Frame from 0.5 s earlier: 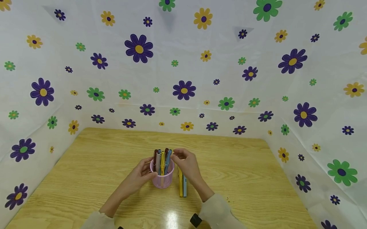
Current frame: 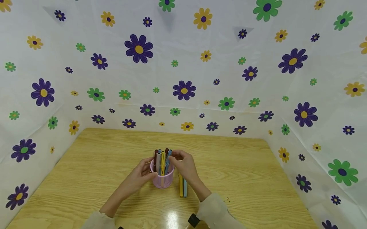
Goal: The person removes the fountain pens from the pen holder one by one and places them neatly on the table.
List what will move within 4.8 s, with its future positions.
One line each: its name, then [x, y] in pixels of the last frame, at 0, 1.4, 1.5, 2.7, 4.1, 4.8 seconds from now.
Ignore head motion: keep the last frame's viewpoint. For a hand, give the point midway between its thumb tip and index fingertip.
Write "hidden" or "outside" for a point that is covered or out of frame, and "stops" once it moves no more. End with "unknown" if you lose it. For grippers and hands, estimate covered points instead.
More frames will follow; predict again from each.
blue fountain pen: [167, 162] [172, 159] [174, 157] [196, 148] [201, 163] [198, 171]
right hand: [171, 154] [176, 149] [179, 147] [201, 140] [205, 151] [201, 157]

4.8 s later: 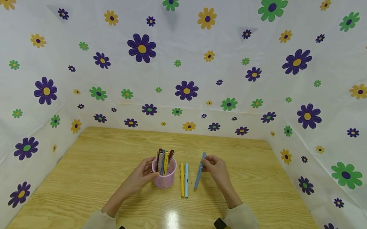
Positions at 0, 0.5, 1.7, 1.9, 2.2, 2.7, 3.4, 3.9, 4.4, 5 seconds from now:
blue fountain pen: [200, 172] [197, 175] [195, 181] [196, 181] [196, 182] [195, 182] [192, 184] stops
right hand: [203, 158] [200, 162] [197, 166] [196, 165] [195, 165] [195, 166] [196, 165] [194, 159] [187, 156] [178, 152]

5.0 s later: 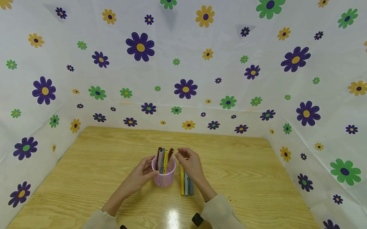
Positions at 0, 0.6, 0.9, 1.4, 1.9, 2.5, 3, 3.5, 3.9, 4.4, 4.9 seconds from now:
dark red fountain pen: [169, 158] [169, 158] [170, 158] [173, 155] [182, 149] [198, 147] [204, 151] [206, 156] [206, 161] [205, 166] [202, 169]
right hand: [177, 151] [172, 151] [172, 151] [178, 145] [190, 138] [205, 135] [211, 137] [213, 142] [211, 146] [209, 150] [206, 152]

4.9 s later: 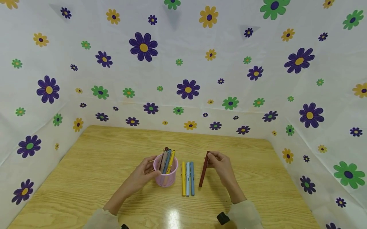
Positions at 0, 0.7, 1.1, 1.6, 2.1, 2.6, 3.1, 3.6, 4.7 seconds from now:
dark red fountain pen: [204, 169] [202, 175] [201, 177] [199, 178] [197, 178] [195, 178] [199, 181] stops
right hand: [208, 153] [203, 157] [201, 159] [200, 160] [198, 162] [199, 162] [199, 157] [193, 153] [176, 152]

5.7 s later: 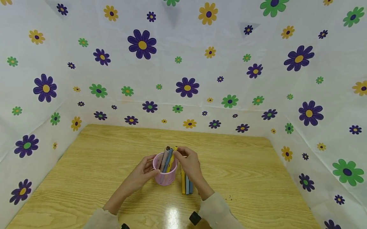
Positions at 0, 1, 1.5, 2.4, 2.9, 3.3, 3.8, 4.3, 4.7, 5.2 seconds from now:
yellow fountain pen: [172, 159] [181, 152] [190, 148] [204, 151] [210, 155] [214, 158] [215, 166] [211, 174] [209, 176] [207, 177]
right hand: [175, 150] [189, 141] [198, 138] [212, 140] [217, 142] [220, 145] [219, 150] [213, 158] [210, 161] [208, 161]

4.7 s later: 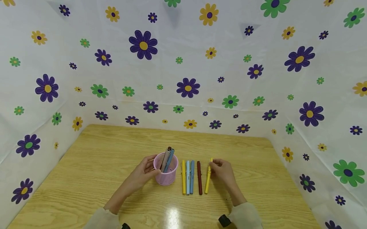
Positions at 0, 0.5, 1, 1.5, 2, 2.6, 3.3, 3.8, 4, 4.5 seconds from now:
right hand: [211, 161] [208, 162] [208, 162] [209, 160] [205, 154] [196, 149] [182, 149] [175, 150] [175, 150] [173, 152]

